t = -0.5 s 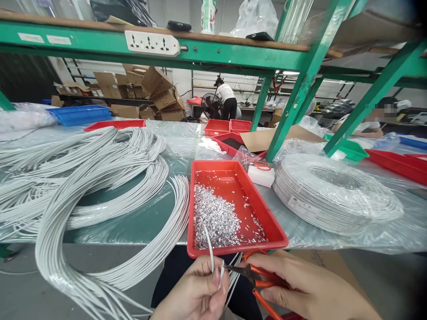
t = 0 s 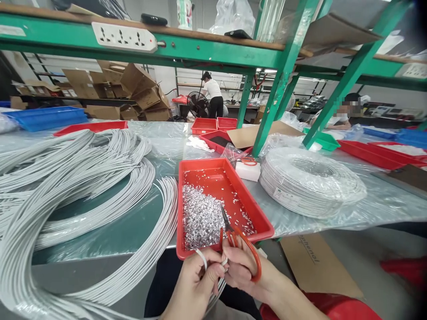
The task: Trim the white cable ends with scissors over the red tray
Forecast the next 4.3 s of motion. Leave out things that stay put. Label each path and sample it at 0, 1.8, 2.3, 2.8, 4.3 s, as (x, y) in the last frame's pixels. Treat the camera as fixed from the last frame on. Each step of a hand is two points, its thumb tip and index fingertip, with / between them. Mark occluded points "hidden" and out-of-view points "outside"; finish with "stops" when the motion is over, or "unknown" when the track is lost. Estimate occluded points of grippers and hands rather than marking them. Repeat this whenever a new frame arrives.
orange-handled scissors: (236, 240) hidden hidden (253, 249) (250, 263)
bundle of white cables: (60, 276) hidden hidden (148, 255) (54, 286)

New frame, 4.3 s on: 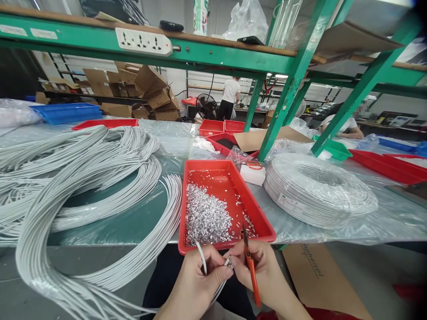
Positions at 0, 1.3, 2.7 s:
orange-handled scissors: (250, 263) (247, 268) (246, 247)
bundle of white cables: (70, 262) (74, 259) (156, 244)
left hand: (233, 263)/(222, 276) (221, 262)/(230, 260) unknown
right hand: (222, 264)/(229, 270) (259, 287)/(237, 263) (233, 254)/(232, 264)

